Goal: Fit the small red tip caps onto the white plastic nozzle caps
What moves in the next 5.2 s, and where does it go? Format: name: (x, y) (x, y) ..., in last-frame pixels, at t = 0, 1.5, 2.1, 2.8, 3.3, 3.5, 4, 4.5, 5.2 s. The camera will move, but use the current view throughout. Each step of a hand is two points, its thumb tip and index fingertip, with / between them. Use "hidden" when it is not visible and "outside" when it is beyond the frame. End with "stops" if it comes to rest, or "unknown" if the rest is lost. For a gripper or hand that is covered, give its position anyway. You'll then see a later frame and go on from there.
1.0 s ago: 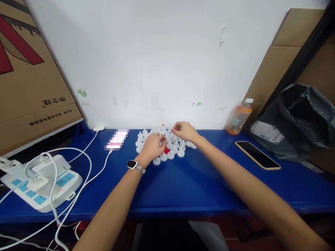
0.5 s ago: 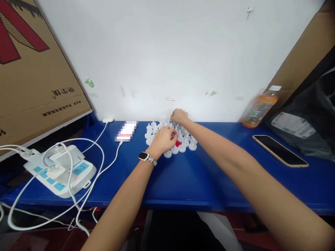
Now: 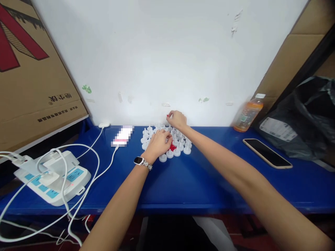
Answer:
white plastic nozzle cap: hidden (177, 142) (178, 140) (187, 141) (187, 150) (187, 150) hidden hidden hidden
small red tip cap: (167, 116) (180, 136) (185, 137) (191, 137) (191, 143) (190, 143) hidden hidden hidden
white plastic nozzle cap: (163, 158) (163, 158) (163, 158) (163, 158) (163, 158) (163, 158) (163, 157) (160, 155) (166, 149)
left hand: (171, 138)/(171, 141) (179, 133)/(175, 142) (179, 128)/(177, 138) (174, 139)/(173, 140) (173, 138)/(172, 141) (173, 138)/(172, 140) (167, 156)/(164, 154) (162, 153)/(161, 153) (174, 157)/(171, 150)
right hand: (168, 118)/(169, 119) (179, 135)/(180, 139) (180, 133)/(179, 137) (185, 142)/(185, 142) (189, 151)/(186, 148) (186, 148)/(185, 144) (181, 151)/(178, 151) (176, 149)/(175, 146) (173, 144)/(172, 146)

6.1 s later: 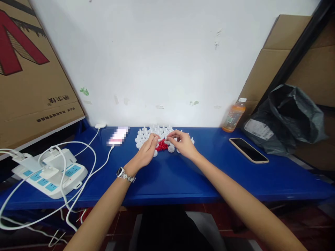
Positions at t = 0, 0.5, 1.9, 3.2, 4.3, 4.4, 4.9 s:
white plastic nozzle cap: hidden hidden (154, 153) (159, 147) (170, 154) (171, 153) hidden
left hand: (158, 138)/(161, 142) (160, 138)/(161, 143) (158, 152)/(157, 150) (165, 149)/(161, 147) (152, 144)/(150, 144) (151, 144)/(150, 145) (152, 137)/(153, 138)
right hand: (167, 138)/(167, 138) (163, 139)/(166, 141) (165, 149)/(164, 147) (163, 141)/(166, 143) (171, 151)/(170, 152) (170, 150)/(170, 150) (161, 148)/(161, 147)

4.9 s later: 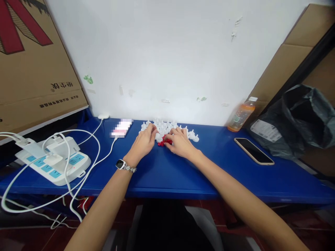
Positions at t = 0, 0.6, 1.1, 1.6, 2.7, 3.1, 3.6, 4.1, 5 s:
white plastic nozzle cap: (157, 135) (159, 138) (160, 140) (163, 143) (168, 150) (172, 149) hidden hidden hidden
small red tip cap: hidden hidden (167, 136) (167, 139) (169, 145) (173, 143) hidden hidden hidden
white plastic nozzle cap: hidden hidden hidden hidden hidden (157, 137) (158, 134) (159, 136) (164, 141)
left hand: (157, 131)/(158, 132) (161, 135)/(159, 138) (164, 146)/(163, 143) (165, 148)/(165, 139) (156, 135)/(157, 133) (162, 135)/(161, 136) (158, 129)/(160, 133) (165, 136)/(159, 139) (166, 145)/(167, 133)
right hand: (165, 143)/(165, 142) (164, 141)/(165, 141) (168, 135)/(169, 136) (166, 138)/(170, 138) (172, 145)/(172, 146) (172, 145)/(172, 145) (166, 146)/(167, 145) (166, 138)/(167, 139) (163, 139)/(166, 141)

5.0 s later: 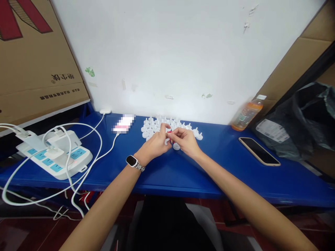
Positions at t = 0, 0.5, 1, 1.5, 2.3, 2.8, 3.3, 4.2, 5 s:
white plastic nozzle cap: (167, 138) (168, 137) (174, 147) hidden hidden hidden hidden hidden hidden
white plastic nozzle cap: hidden hidden (152, 136) (155, 143) (157, 135) (163, 138) (165, 137) (170, 149) hidden
small red tip cap: hidden hidden hidden hidden hidden (171, 132) (169, 133) (171, 144) hidden
left hand: (170, 142)/(172, 130) (174, 143)/(171, 128) (156, 135)/(152, 134) (158, 140)/(157, 141) (160, 129)/(161, 135) (168, 141)/(169, 135) (171, 140)/(168, 133) (155, 131)/(155, 129) (161, 126)/(161, 129)
right hand: (167, 135)/(170, 138) (170, 131)/(174, 134) (173, 143)/(174, 143) (165, 145)/(165, 143) (164, 143)/(165, 143) (172, 131)/(173, 131) (168, 137)/(172, 138) (170, 146)/(170, 148) (167, 142)/(168, 142)

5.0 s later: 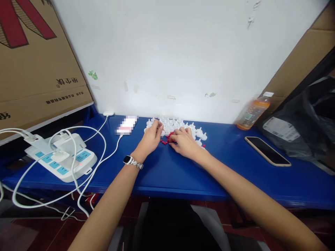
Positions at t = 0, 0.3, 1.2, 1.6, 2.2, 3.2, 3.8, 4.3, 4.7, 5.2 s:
white plastic nozzle cap: (161, 131) (164, 134) (168, 139) (169, 141) (172, 137) hidden hidden hidden hidden hidden
white plastic nozzle cap: hidden hidden hidden hidden hidden (158, 128) (159, 134) (165, 135) (167, 138) (168, 140)
small red tip cap: hidden hidden hidden hidden hidden hidden hidden (174, 125) (173, 132) (173, 134)
left hand: (164, 127)/(164, 129) (168, 133)/(168, 136) (175, 141)/(169, 144) (175, 143)/(174, 145) (177, 143)/(172, 136) (162, 124)/(162, 125) (161, 125)/(163, 133) (170, 139)/(169, 138) (170, 144)/(169, 143) (171, 144)/(170, 144)
right hand: (171, 143)/(171, 143) (172, 137)/(172, 139) (175, 131)/(177, 133) (173, 135)/(176, 137) (175, 133)/(180, 136) (169, 140)/(169, 140) (170, 141)/(169, 141) (174, 129)/(173, 127) (174, 132)/(174, 132) (172, 134)/(175, 135)

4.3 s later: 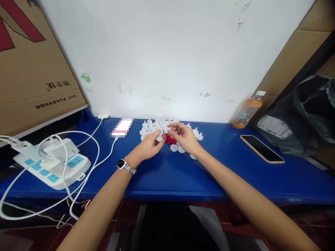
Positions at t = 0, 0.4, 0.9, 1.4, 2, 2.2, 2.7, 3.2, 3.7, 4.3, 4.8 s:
white plastic nozzle cap: (160, 137) (162, 141) (163, 142) (163, 141) (170, 149) (170, 150) (170, 150) (170, 150) (170, 150) hidden hidden
small red tip cap: (169, 127) (167, 134) (167, 137) (167, 136) (170, 144) hidden hidden hidden hidden hidden hidden
white plastic nozzle cap: hidden hidden hidden hidden (150, 138) (151, 139) (153, 136) (157, 138) (160, 139) (164, 150) (166, 150)
small red tip cap: hidden hidden hidden hidden hidden hidden hidden (162, 133) (161, 135) (164, 145) hidden
left hand: (165, 141)/(165, 141) (166, 146)/(164, 146) (166, 146)/(165, 146) (168, 144)/(166, 143) (152, 136)/(151, 135) (152, 136)/(152, 136) (156, 131)/(157, 134) (162, 142)/(162, 136) (164, 142)/(164, 133) (148, 134)/(148, 133) (148, 138)/(149, 138)
right hand: (169, 131)/(168, 129) (168, 134)/(169, 134) (166, 136)/(170, 138) (165, 134)/(171, 137) (170, 144)/(171, 145) (169, 140)/(170, 141) (163, 143)/(163, 145) (162, 134)/(163, 135) (160, 136)/(166, 138) (165, 146)/(165, 148) (161, 144)/(164, 143)

